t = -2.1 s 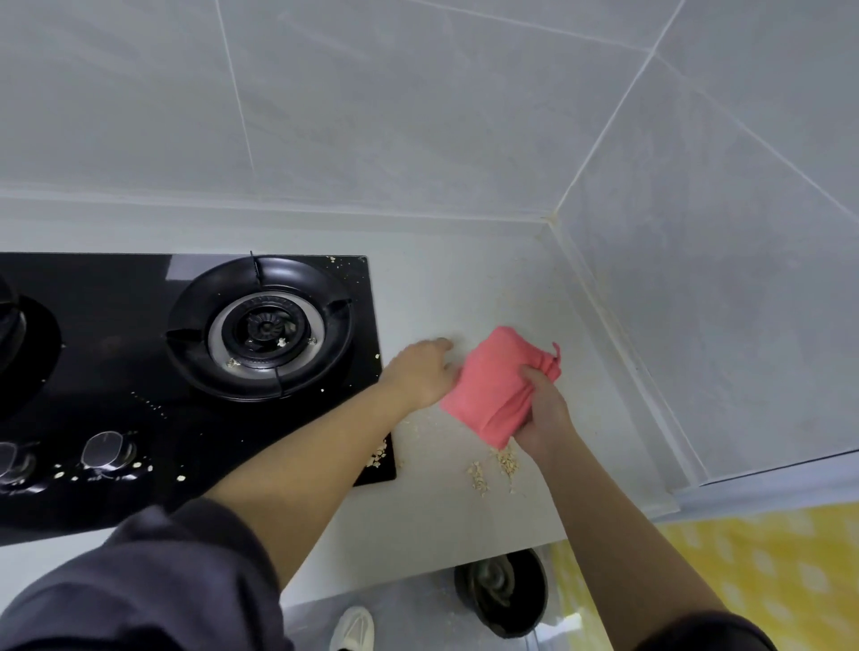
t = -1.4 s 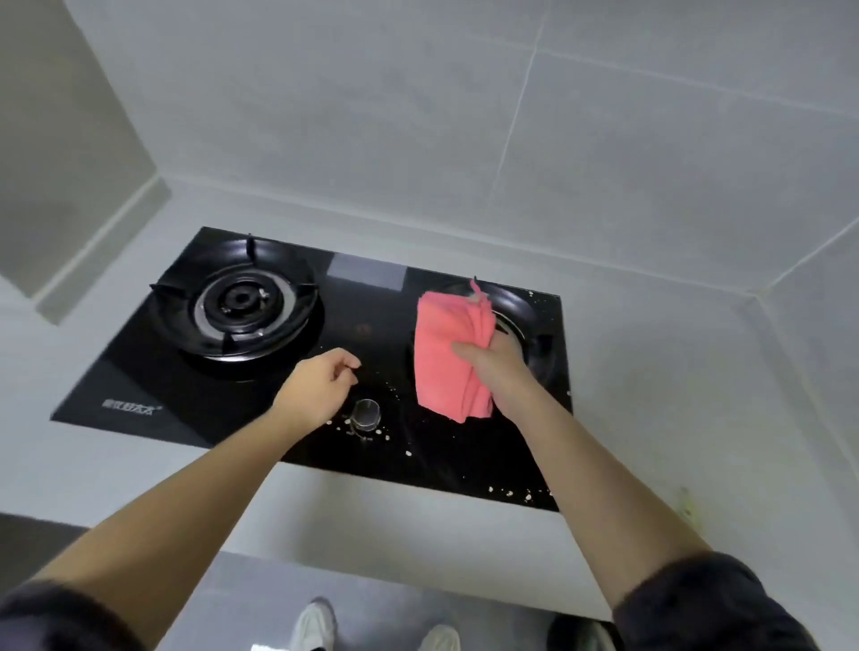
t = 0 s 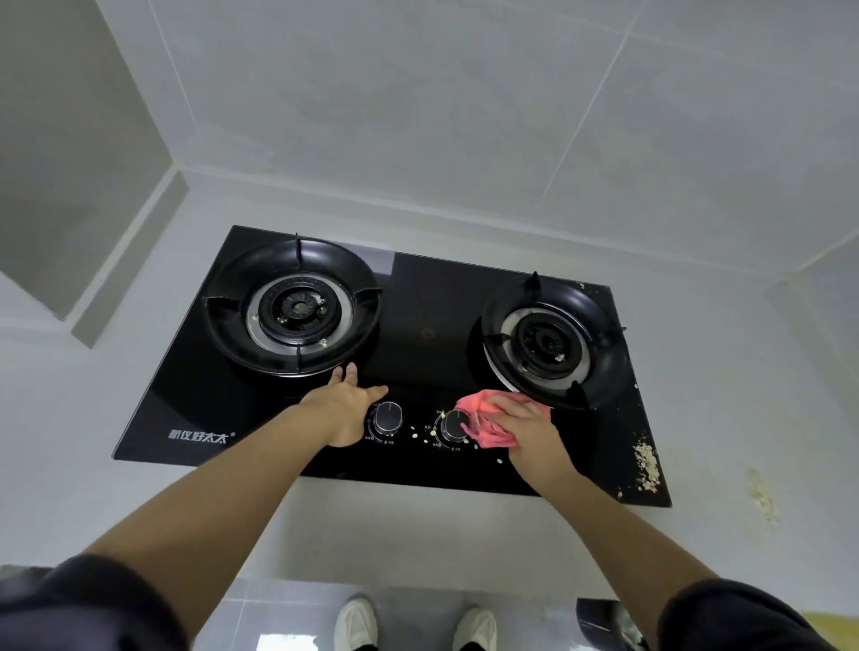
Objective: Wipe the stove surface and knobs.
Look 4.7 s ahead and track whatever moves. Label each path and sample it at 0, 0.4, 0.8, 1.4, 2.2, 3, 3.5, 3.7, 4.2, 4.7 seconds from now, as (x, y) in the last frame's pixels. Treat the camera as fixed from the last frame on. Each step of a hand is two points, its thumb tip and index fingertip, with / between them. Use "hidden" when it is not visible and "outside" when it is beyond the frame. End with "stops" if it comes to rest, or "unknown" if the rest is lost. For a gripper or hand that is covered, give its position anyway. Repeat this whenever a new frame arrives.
pink cleaning cloth: (494, 417) (559, 451) (442, 405) (436, 427) (380, 467) (489, 414) (446, 401) (473, 401) (486, 458) (426, 473)
left hand: (340, 415)/(387, 376) (338, 416)/(379, 369) (335, 425)/(370, 380) (322, 422)/(350, 379) (315, 423)/(348, 386) (382, 412)/(402, 388) (375, 411)/(403, 381) (369, 407)/(395, 376) (370, 404)/(395, 382) (360, 416)/(398, 387)
right hand: (518, 440)/(480, 414) (582, 471)/(543, 447) (463, 402)/(455, 405) (422, 448)/(401, 430) (385, 495)/(357, 476) (504, 413)/(490, 419) (468, 406)/(465, 416) (459, 396)/(475, 424) (510, 467)/(479, 458) (434, 500)/(398, 479)

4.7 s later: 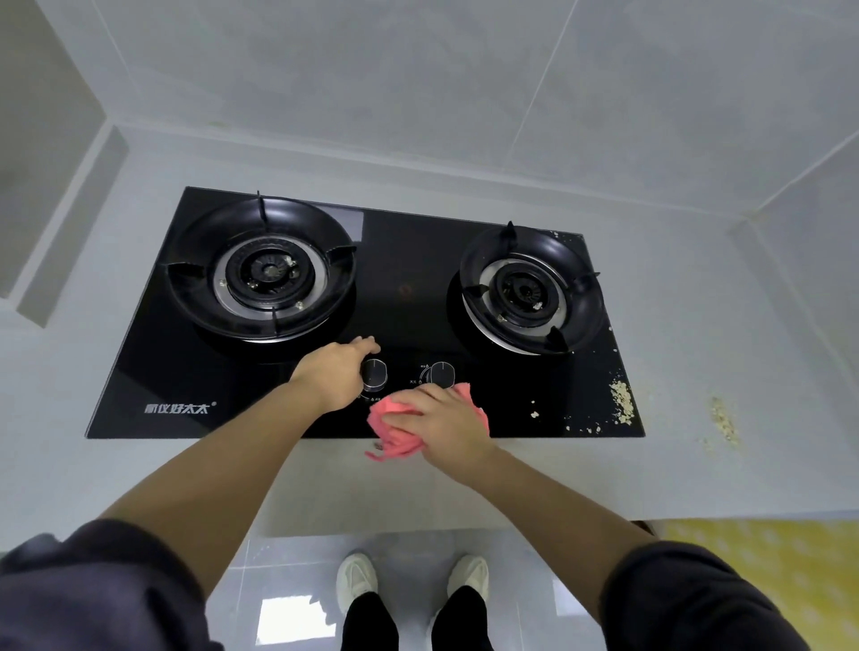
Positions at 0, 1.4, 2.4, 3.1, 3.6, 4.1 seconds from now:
pink cleaning cloth: (413, 420) (645, 393) (607, 367) (663, 346) (658, 351) (747, 346)
left hand: (343, 373)/(379, 341) (511, 387)/(494, 341) (510, 386)/(502, 336) (507, 392)/(498, 341) (508, 398)/(490, 345) (723, 350)/(735, 283)
right hand: (424, 445)/(386, 429) (657, 395)/(638, 402) (607, 382)/(592, 375) (670, 335)/(649, 341) (672, 334)/(669, 348) (749, 337)/(734, 327)

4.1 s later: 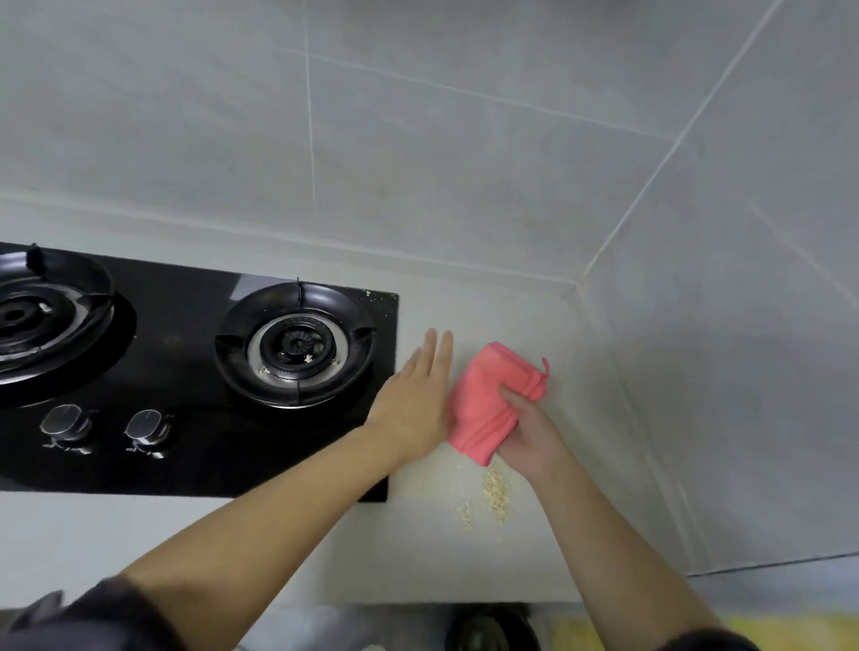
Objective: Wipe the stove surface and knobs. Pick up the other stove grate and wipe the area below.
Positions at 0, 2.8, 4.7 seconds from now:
pink cleaning cloth: (491, 399) (390, 310) (377, 307)
round black stove grate: (295, 342) (268, 193) (282, 229)
left hand: (439, 399)/(444, 330) (219, 215)/(229, 217) (237, 251)/(247, 255)
right hand: (493, 389)/(478, 378) (392, 311)/(390, 315) (387, 299)/(377, 305)

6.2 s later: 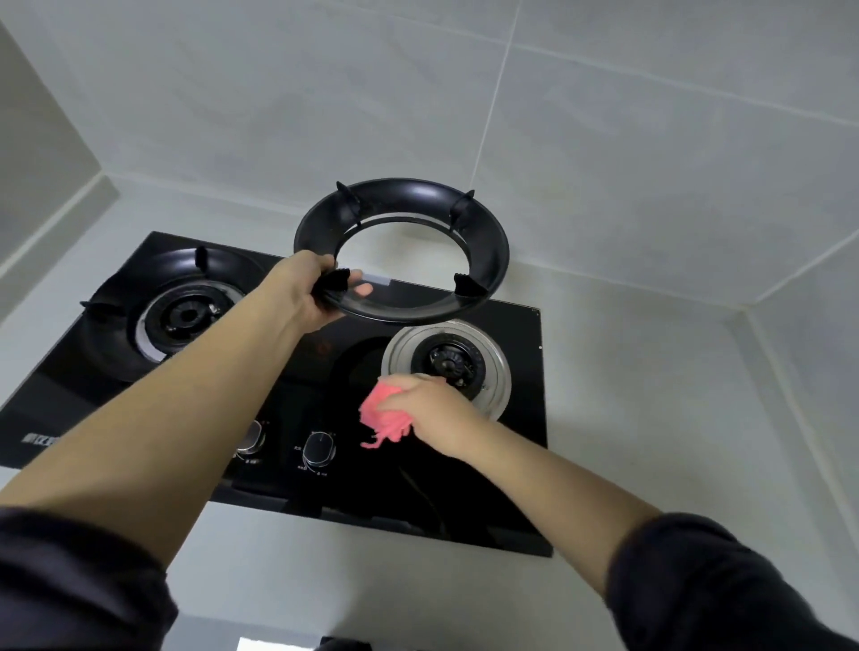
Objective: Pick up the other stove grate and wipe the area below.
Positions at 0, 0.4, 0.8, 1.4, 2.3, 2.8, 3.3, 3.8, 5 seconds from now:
pink cleaning cloth: (388, 411) (412, 433) (543, 412) (516, 319) (566, 464) (575, 446) (562, 448) (574, 382) (565, 394)
round black stove grate: (401, 250) (386, 255) (428, 245) (439, 258) (459, 290) (447, 289) (409, 320) (430, 349) (440, 363)
left hand: (330, 265)/(340, 264) (321, 264)/(329, 267) (363, 252)/(371, 253) (387, 270)/(394, 273) (406, 311)/(411, 311) (387, 307)/(393, 306) (356, 334)/(359, 332) (380, 355)/(383, 353) (385, 365)/(373, 384)
right hand: (406, 411)/(377, 401) (406, 454)/(388, 438) (555, 412)/(546, 421) (530, 310)/(515, 308) (564, 448)/(556, 456) (583, 429)/(594, 436) (549, 433)/(556, 441) (585, 374)/(594, 376) (577, 381)/(573, 387)

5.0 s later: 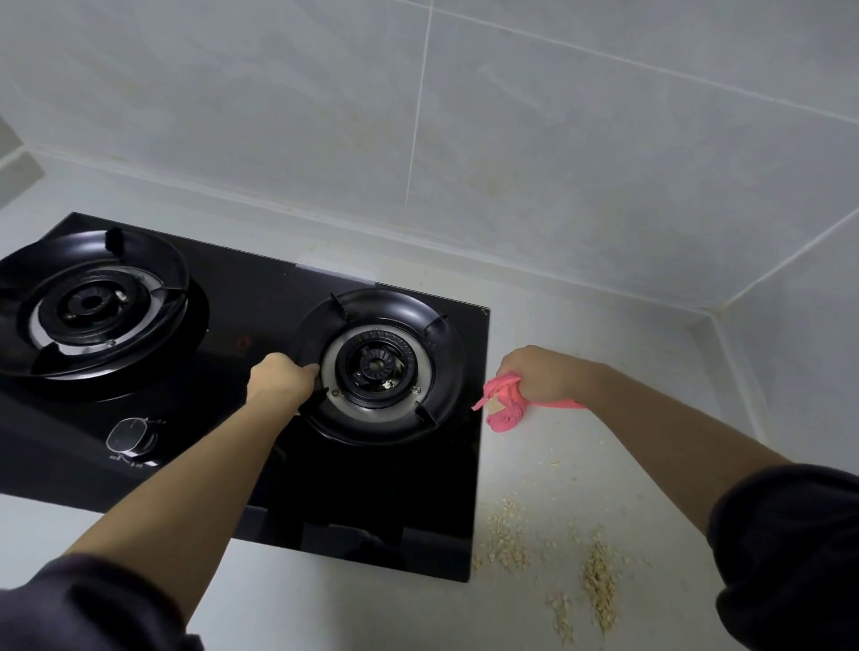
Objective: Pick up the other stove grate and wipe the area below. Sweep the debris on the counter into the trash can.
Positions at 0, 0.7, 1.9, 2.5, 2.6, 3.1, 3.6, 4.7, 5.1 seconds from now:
pink cleaning cloth: (507, 401) (583, 405) (697, 496) (700, 501) (703, 494) (591, 359) (246, 204) (98, 204) (50, 193)
left hand: (315, 366)/(298, 385) (462, 369)/(464, 333) (605, 433)/(662, 401) (609, 450)/(644, 434) (609, 453)/(670, 426) (466, 339)/(475, 337) (103, 242)/(110, 244) (66, 245)/(50, 204) (66, 247)/(35, 202)
right hand: (521, 388)/(517, 395) (596, 409)/(571, 380) (698, 483)/(696, 477) (705, 488)/(700, 479) (708, 482)/(704, 473) (593, 347)/(583, 334) (241, 197)/(243, 187) (104, 193)/(112, 196) (75, 189)/(65, 183)

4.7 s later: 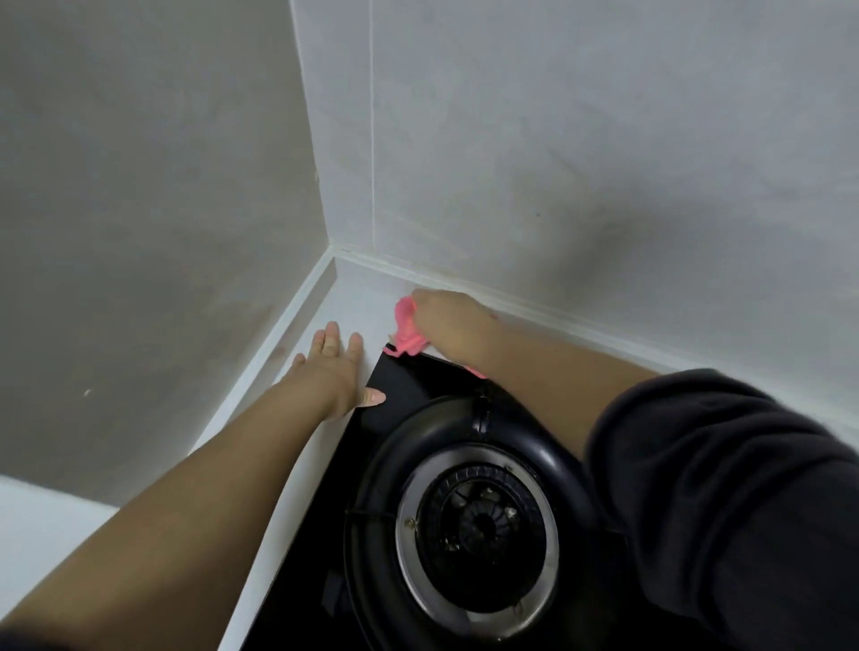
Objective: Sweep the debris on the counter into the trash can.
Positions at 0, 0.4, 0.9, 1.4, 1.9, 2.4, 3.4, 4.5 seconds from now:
pink cleaning cloth: (409, 330) (364, 320) (543, 379) (465, 360) (659, 416) outside outside outside
left hand: (382, 393)/(353, 327) (383, 396)/(341, 326) (379, 394)/(335, 326) (375, 394)/(330, 334) (499, 356)/(467, 339) (692, 414)/(658, 396) outside outside
right hand: (425, 320)/(421, 317) (397, 316)/(378, 305) (543, 374)/(547, 373) (467, 342)/(467, 351) (675, 418)/(674, 422) outside outside outside

